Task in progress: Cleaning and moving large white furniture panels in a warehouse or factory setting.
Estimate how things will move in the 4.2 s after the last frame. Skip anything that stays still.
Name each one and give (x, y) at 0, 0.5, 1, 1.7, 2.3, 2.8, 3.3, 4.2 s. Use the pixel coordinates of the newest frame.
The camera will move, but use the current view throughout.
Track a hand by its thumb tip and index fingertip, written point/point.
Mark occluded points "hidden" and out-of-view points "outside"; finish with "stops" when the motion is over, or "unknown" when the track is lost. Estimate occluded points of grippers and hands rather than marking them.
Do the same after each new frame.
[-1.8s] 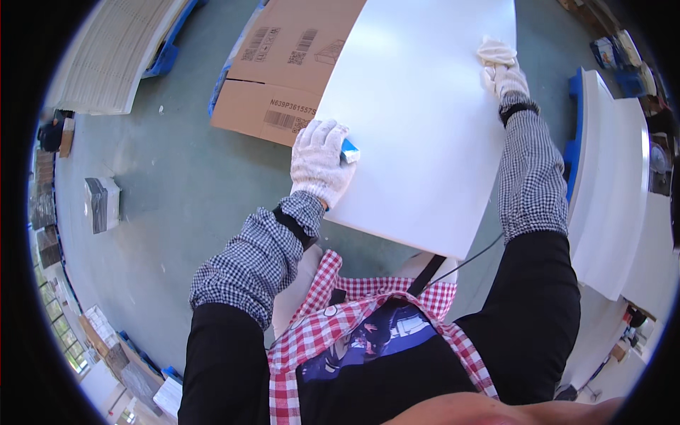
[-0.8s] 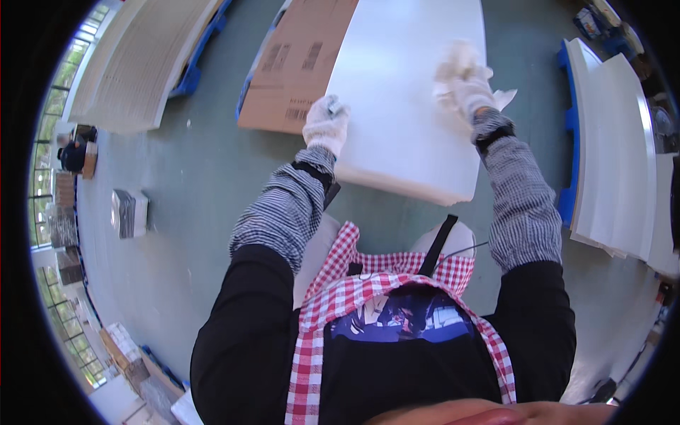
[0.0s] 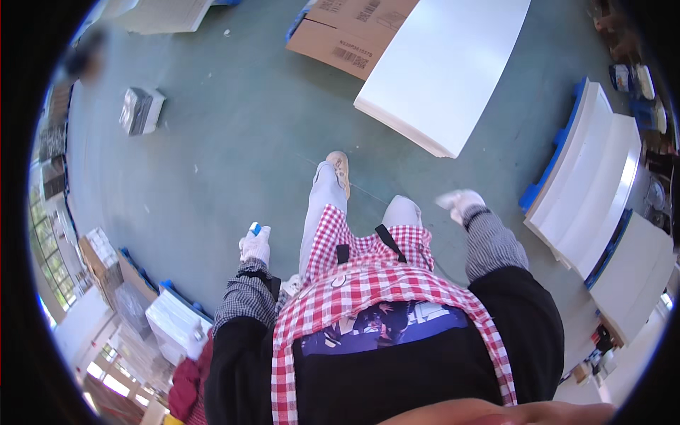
white cleaning cloth: (448, 201) (450, 176) (451, 146) (478, 199) (506, 102) hidden hidden hidden
small blue and white eraser: (255, 228) (298, 253) (302, 248) (292, 233) (300, 272) (305, 254) (299, 258) (313, 283)
left hand: (263, 230)/(256, 232) (309, 258)/(304, 257) (313, 247)/(312, 249) (306, 233)/(302, 236) (310, 272)/(305, 276) (314, 255)/(312, 257) (310, 259)/(309, 259) (323, 286)/(320, 282)
right hand: (450, 207)/(447, 203) (457, 174)/(452, 176) (451, 157)/(458, 151) (482, 206)/(487, 200) (499, 118)/(502, 102) unknown

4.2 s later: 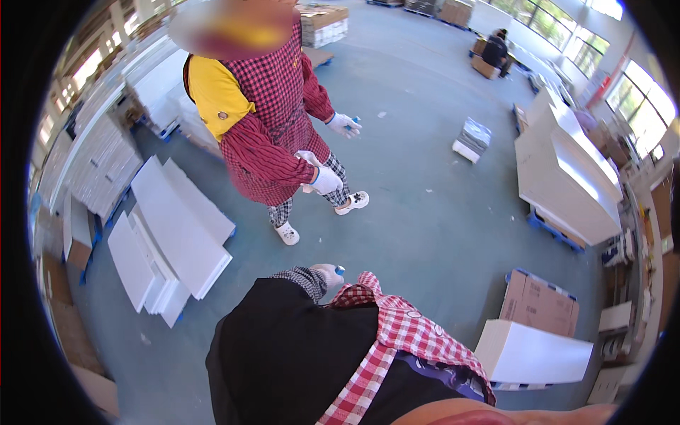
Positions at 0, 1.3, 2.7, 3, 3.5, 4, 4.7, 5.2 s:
white cleaning cloth: hidden (342, 383) (409, 389) (417, 392) (445, 385) (471, 378) (474, 394) (492, 357)
small blue and white eraser: (340, 270) (302, 263) (409, 275) (431, 276) (488, 270) (483, 347) (489, 347) (494, 346)
left hand: (341, 280)/(334, 276) (298, 272)/(294, 269) (407, 285)/(404, 284) (430, 286)/(427, 285) (485, 276)/(480, 272) (480, 354)/(481, 351) (487, 350)/(492, 347) (493, 349)/(496, 349)

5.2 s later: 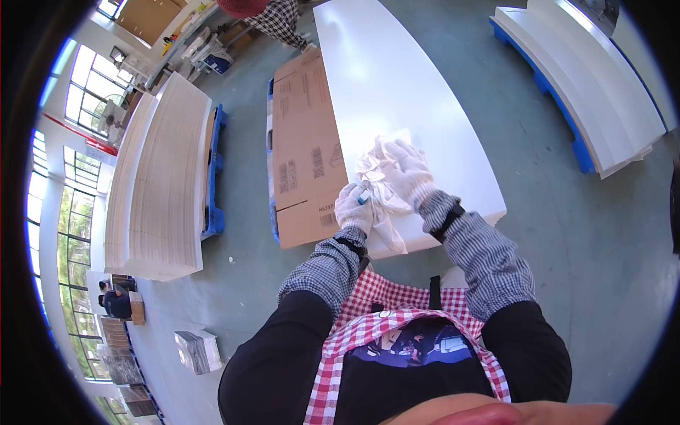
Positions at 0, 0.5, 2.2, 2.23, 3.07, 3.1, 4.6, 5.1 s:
white cleaning cloth: (380, 181) (384, 171) (445, 104) (443, 101) (442, 139) (439, 139) (399, 210) (359, 249)
small blue and white eraser: (364, 197) (347, 197) (462, 211) (463, 211) (446, 196) (445, 196) (495, 188) (493, 193)
long white furniture panel: (398, 106) (398, 106) (398, 106) (398, 106) (398, 106) (398, 106) (398, 106) (422, 145)
left hand: (370, 194)/(366, 186) (367, 191)/(359, 184) (443, 115)/(443, 92) (443, 120)/(444, 96) (450, 171)/(449, 143) (448, 174)/(447, 145) (382, 192)/(377, 184) (336, 244)/(336, 235)
right hand: (387, 166)/(390, 148) (411, 198)/(405, 206) (472, 203)/(474, 199) (473, 203)/(475, 199) (455, 185)/(454, 183) (453, 186)/(452, 185) (491, 169)/(486, 167) (486, 174)/(482, 165)

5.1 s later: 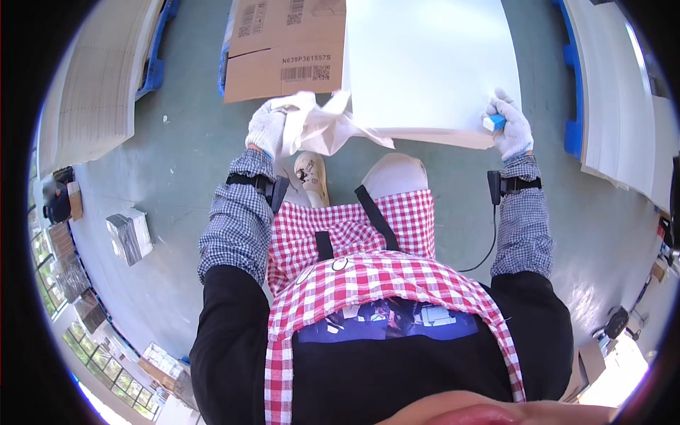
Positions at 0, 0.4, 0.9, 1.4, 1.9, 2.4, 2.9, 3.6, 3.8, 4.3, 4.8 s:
white cleaning cloth: (319, 123) (335, 136) (364, 137) (398, 126) (452, 127) (421, 117) (398, 108) (374, 14) (411, 36) outside (504, 54)
small blue and white eraser: (494, 122) (518, 154) (500, 133) (504, 136) (510, 140) (483, 139) (463, 145) (511, 138) (508, 114) (503, 117) (510, 125)
long white furniture panel: (427, 37) (430, 15) outside outside outside outside outside (514, 2) stops
left hand: (294, 113)/(296, 101) (311, 103)/(315, 113) (323, 66)/(346, 60) outside (484, 69)/(470, 44) (447, 83)/(429, 61) (416, 104)/(409, 90) outside (412, 37)/(412, 17) outside (498, 59)/(511, 44)
right hand: (497, 101)/(494, 90) (509, 111)/(525, 109) (479, 99)/(493, 110) (440, 98)/(460, 53) (511, 92)/(514, 82) (500, 108)/(492, 113) (475, 116)/(469, 122) (517, 103)/(505, 110) (527, 87)/(516, 89) (526, 88)/(512, 88) (530, 94)/(512, 93)

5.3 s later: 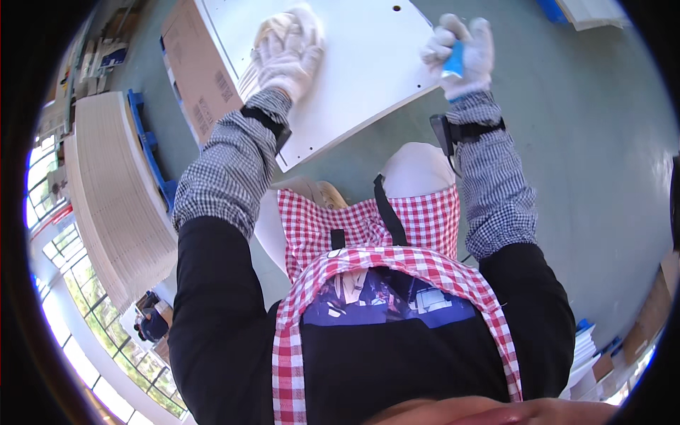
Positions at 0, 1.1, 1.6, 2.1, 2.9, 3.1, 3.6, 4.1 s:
white cleaning cloth: (278, 40) (316, 55) (343, 102) (327, 124) (337, 139) (354, 137) (363, 131) (359, 135)
small blue and white eraser: (454, 61) (469, 111) (434, 123) (494, 116) (510, 130) stops
long white furniture panel: (335, 27) (335, 27) (335, 27) (335, 27) (335, 27) outside outside outside
left hand: (315, 50)/(288, 26) (316, 83)/(299, 46) (341, 127)/(341, 115) (316, 131)/(308, 131) (334, 130)/(327, 125) (365, 111)/(355, 122) (364, 100)/(363, 114) (355, 102)/(355, 116)
right hand: (487, 24)/(457, 28) (479, 88)/(458, 97) (452, 107)/(438, 103) (490, 89)/(485, 90) (501, 98)/(504, 103) (505, 99)/(508, 108) (505, 91)/(501, 101) (509, 93)/(500, 92)

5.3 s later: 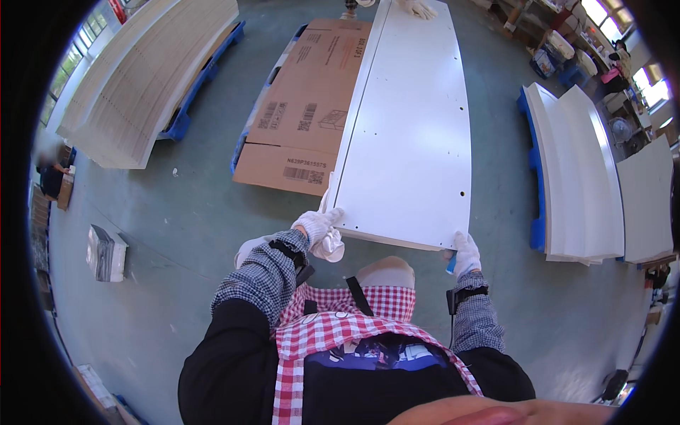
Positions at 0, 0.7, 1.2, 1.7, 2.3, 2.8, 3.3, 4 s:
long white furniture panel: (409, 117) (375, 121) stops
left hand: (339, 210)/(333, 225) (348, 216)/(341, 224) (352, 221)/(335, 226) stops
right hand: (459, 232)/(453, 231) (466, 231)/(460, 232) (472, 234)/(465, 238) stops

